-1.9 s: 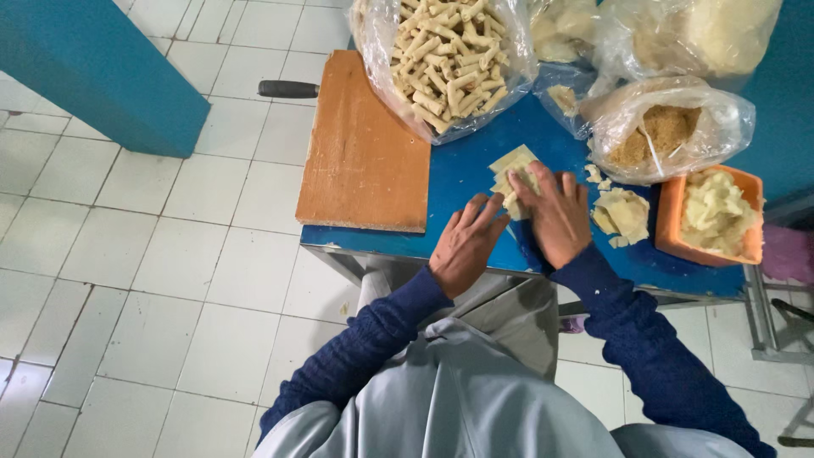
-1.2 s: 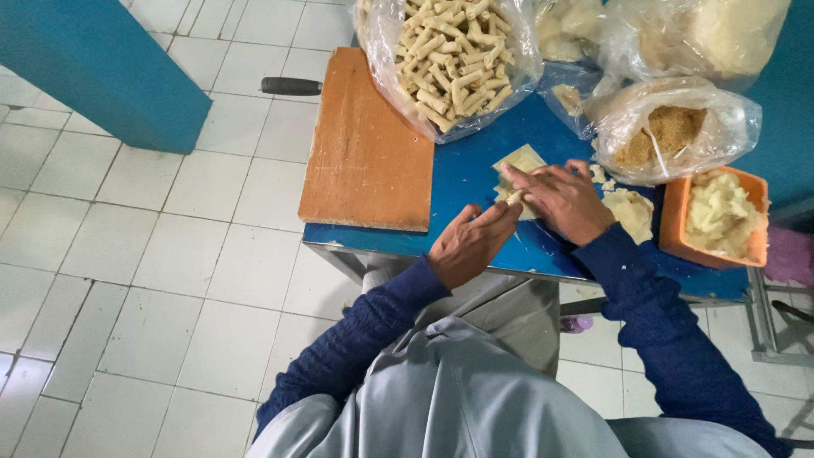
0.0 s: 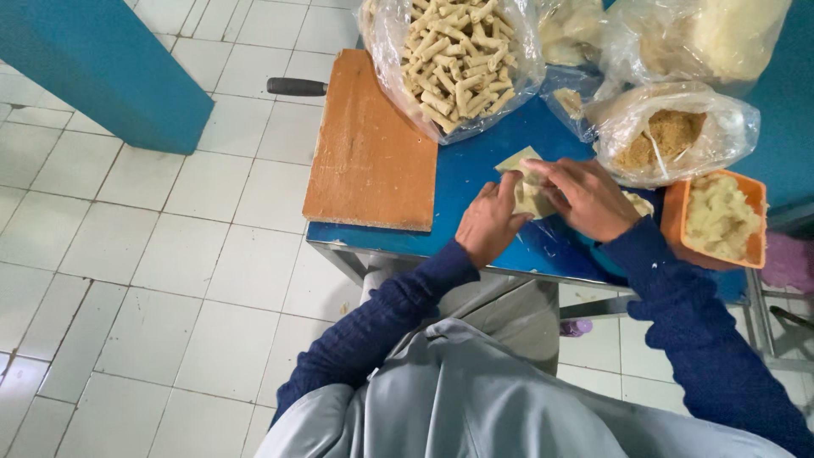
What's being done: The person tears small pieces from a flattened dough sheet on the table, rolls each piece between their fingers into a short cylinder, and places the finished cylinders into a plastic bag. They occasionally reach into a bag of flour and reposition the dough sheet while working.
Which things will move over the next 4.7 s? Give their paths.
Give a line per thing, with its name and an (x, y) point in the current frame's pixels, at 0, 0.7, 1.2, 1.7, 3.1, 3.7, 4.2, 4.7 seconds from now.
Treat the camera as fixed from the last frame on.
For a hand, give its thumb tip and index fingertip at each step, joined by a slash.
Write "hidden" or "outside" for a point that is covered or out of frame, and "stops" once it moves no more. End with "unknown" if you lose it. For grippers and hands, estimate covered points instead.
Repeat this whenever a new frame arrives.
small rolled dough wrapper: (529, 190) (552, 213) (540, 249) (546, 255) (543, 257) (536, 253) (529, 244) (530, 251)
left hand: (527, 217)/(519, 178) (521, 198)/(517, 195) (505, 198)/(512, 196) (520, 269)/(522, 250) (530, 261)/(532, 253) (537, 261)/(534, 247) (529, 249)/(524, 245) (527, 248)/(515, 246)
right hand: (546, 190)/(528, 162) (564, 221)/(561, 184) (554, 259)/(550, 232) (555, 268)/(558, 238) (544, 268)/(548, 246) (532, 262)/(551, 243) (535, 262)/(553, 233) (549, 249)/(560, 225)

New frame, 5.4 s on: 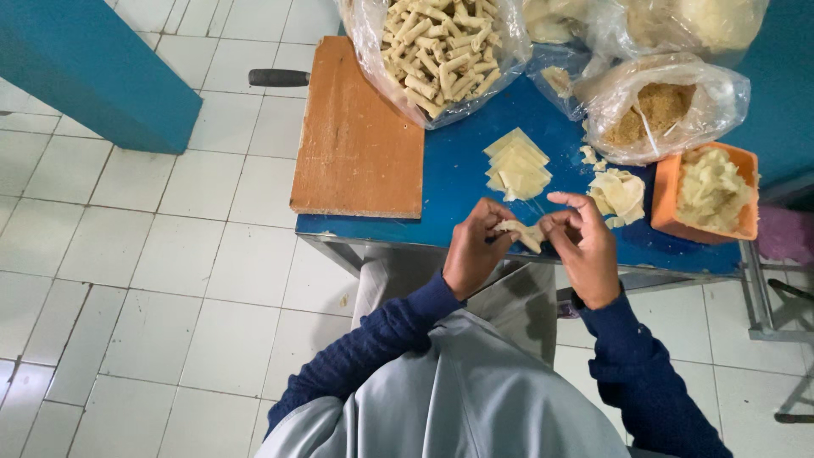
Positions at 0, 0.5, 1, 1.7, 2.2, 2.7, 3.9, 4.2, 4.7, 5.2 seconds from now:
left hand: (516, 234)/(506, 221) (503, 235)/(512, 225) (501, 241)/(511, 222) (508, 230)/(513, 204) (509, 246)/(509, 229) (510, 236)/(508, 231) (512, 235)/(514, 226) (513, 236)/(515, 228) (513, 231)/(510, 227) (509, 234)/(521, 216)
right hand: (547, 222)/(552, 198) (530, 218)/(537, 193) (527, 239)/(530, 228) (522, 244)/(518, 227) (522, 238)/(523, 232) (518, 246)/(524, 237) (530, 234)/(530, 224) (523, 240)/(525, 224) (526, 239)/(539, 233) (530, 228)/(531, 222)

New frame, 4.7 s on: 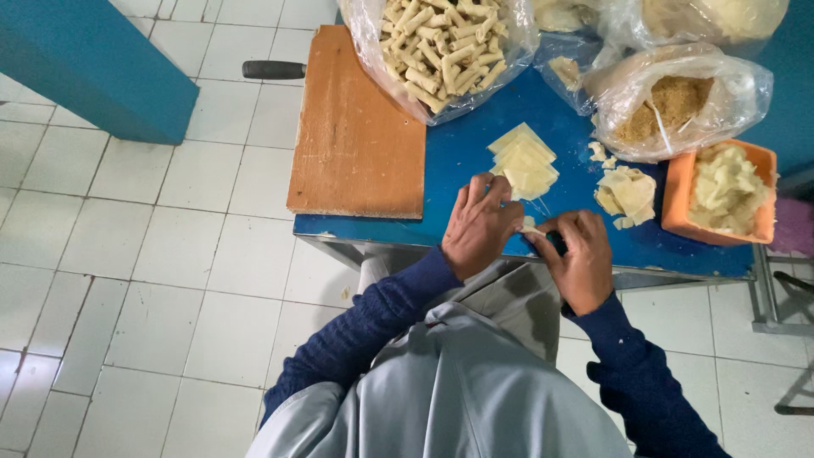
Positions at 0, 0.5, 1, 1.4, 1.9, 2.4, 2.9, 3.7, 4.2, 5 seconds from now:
small rolled dough wrapper: (529, 228) (521, 221) (520, 211) (505, 228) hidden hidden hidden hidden hidden hidden
small white plastic spoon: (660, 122) (660, 122) (660, 122) (660, 122) (660, 122) (651, 117) (656, 123) (650, 135) (558, 179) (539, 189)
left hand: (517, 227)/(514, 224) (512, 230)/(526, 212) (505, 209)/(512, 186) (506, 223)/(499, 219) (514, 146)/(514, 120) (514, 191)/(511, 177) (518, 202)/(503, 171) (507, 205)/(509, 183) (489, 192)/(493, 175) (492, 183)/(494, 166)
right hand: (530, 235)/(544, 229) (535, 224)/(536, 219) (538, 218)/(531, 204) (537, 228)/(530, 216) (593, 195)/(580, 177) (643, 139)/(658, 126) (663, 153)/(670, 146) (665, 157)/(666, 151) (584, 196)/(577, 182) (569, 204)/(558, 193)

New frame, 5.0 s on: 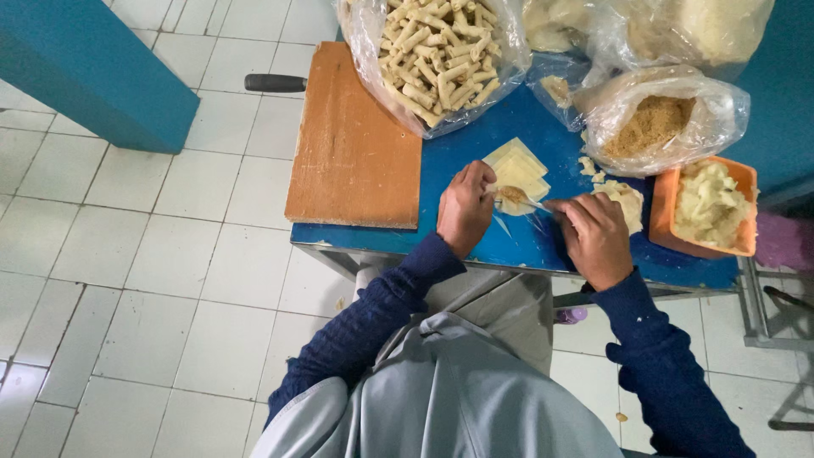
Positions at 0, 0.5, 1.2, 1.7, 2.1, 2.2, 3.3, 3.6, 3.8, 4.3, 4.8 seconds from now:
thin pale dough wrapper: (514, 197) (518, 197) (522, 192) (516, 196) (513, 195) (513, 196) (506, 194) (502, 188) (498, 188) (505, 187) (514, 182)
small white plastic spoon: (532, 202) (541, 201) (649, 136) stops
left hand: (486, 196)/(488, 179) (503, 200)/(503, 183) (507, 208)/(507, 196) (503, 203)/(507, 197) (504, 192)/(508, 188) (505, 190)/(510, 187) (504, 187)/(501, 188) (502, 188)/(503, 181) (498, 194)/(500, 184) (505, 185)/(503, 182) (507, 179)/(509, 178)
right hand: (561, 217)/(551, 206) (566, 211)/(559, 200) (636, 183)/(638, 168) (517, 217)/(527, 199) (524, 197)/(528, 192) (523, 196)/(527, 189) (516, 195)/(518, 190) (508, 194)/(516, 191) (512, 193)/(517, 190) (510, 192)/(517, 187) (526, 198)/(523, 189)

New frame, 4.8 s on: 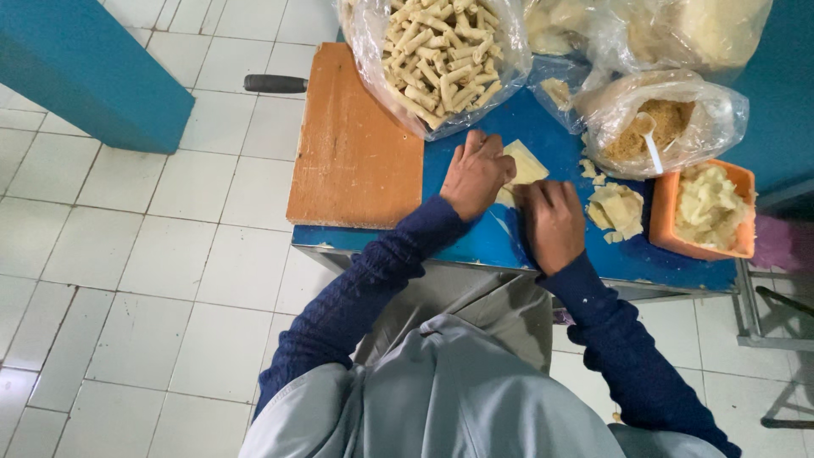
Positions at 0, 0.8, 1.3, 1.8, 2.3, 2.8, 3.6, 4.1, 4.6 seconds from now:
thin pale dough wrapper: (515, 184) (517, 178) (529, 179) (530, 217) (538, 231) (542, 237) (539, 240) (538, 242) (541, 247)
left hand: (506, 180)/(508, 180) (493, 196)/(508, 185) (512, 195)/(519, 169) (520, 218)/(529, 208) (528, 230)/(535, 223) (533, 238)/(537, 229) (532, 244)/(538, 235) stops
right hand: (525, 199)/(522, 191) (532, 193)/(522, 174) (543, 189)/(541, 175) (672, 245)/(685, 230) (702, 275)/(709, 270) (586, 265)/(594, 240) (547, 263)/(548, 245) (549, 263)/(551, 241) (553, 268)/(564, 252)

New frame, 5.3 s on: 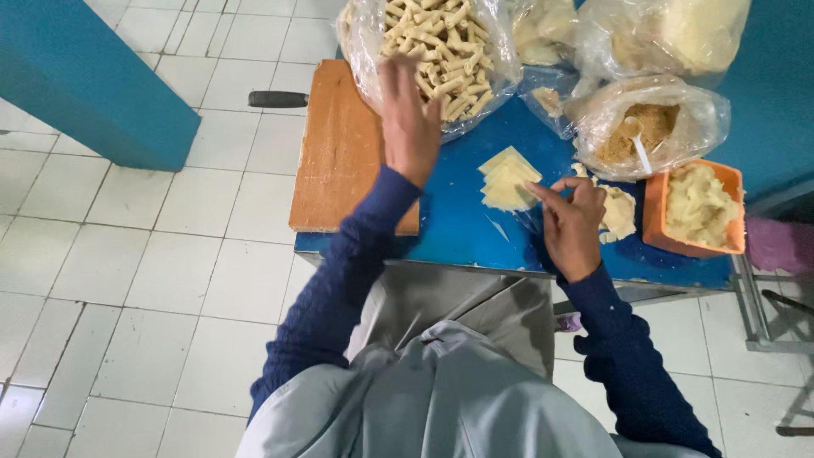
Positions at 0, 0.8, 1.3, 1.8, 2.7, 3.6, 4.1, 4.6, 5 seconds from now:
small white plastic spoon: (639, 145) (636, 142) (630, 151) (635, 158) (554, 196) (600, 176) (619, 150) stops
left hand: (440, 97)/(419, 61) (494, 199)/(489, 189) (492, 202)/(493, 188) (493, 202)/(498, 180) (491, 201)/(493, 169) (501, 205)/(505, 172) (498, 197)/(504, 177) (498, 198)/(501, 183) (503, 207)/(506, 195)
right hand: (547, 205)/(526, 185) (636, 167)/(653, 151) (646, 170)/(644, 165) (655, 178)/(653, 172) (584, 209)/(578, 199) (634, 198)/(630, 194) (582, 200)/(569, 192) (526, 216)/(534, 192) (526, 202)/(525, 195)

